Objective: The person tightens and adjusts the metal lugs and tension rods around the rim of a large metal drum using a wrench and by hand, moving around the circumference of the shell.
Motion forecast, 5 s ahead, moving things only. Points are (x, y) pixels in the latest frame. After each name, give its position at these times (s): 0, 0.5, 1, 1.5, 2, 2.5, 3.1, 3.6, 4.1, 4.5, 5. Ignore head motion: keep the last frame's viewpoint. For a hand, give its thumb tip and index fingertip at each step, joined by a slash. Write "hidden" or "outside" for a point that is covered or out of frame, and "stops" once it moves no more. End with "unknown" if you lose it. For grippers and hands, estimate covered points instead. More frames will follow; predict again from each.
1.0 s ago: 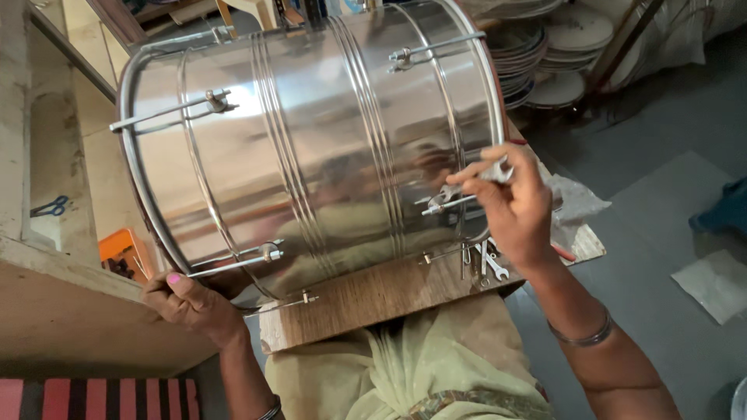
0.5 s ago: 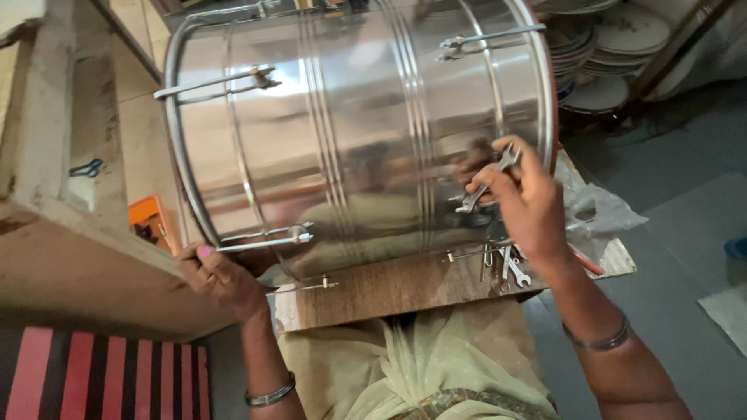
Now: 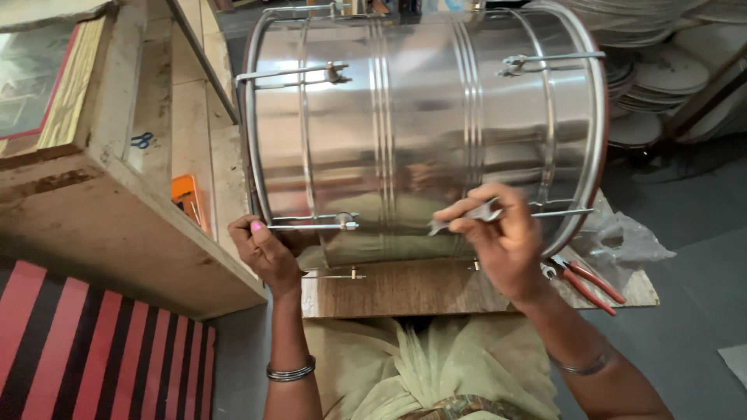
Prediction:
small silver open-ended wrench: (467, 217) (407, 224) (367, 251) (378, 248) (393, 233) (371, 222) (369, 249) (387, 192) (370, 188) (374, 230) (374, 184)
left hand: (254, 226)/(260, 220) (260, 224)/(270, 223) (268, 223)/(272, 224) (269, 226)/(274, 228) (270, 227)/(276, 228) (268, 224)/(275, 226) (269, 223)/(276, 225) (266, 221)/(275, 224) stops
right hand: (461, 225)/(472, 195) (403, 233)/(417, 209) (357, 260)/(371, 252) (372, 256)/(379, 244) (389, 241)/(403, 219) (364, 223)/(369, 201) (370, 250)/(370, 249) (382, 188)/(388, 165) (364, 181)/(362, 165) (366, 233)/(372, 218) (371, 173)/(373, 161)

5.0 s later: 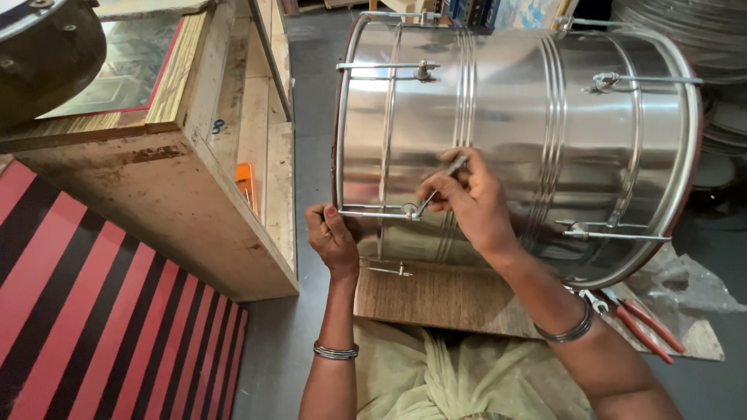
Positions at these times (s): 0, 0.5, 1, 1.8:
small silver open-ended wrench: (440, 187) (430, 215) (441, 218) (433, 224)
right hand: (439, 176)/(441, 165) (419, 214)/(428, 197) (430, 213)/(442, 199) (422, 226)/(434, 211)

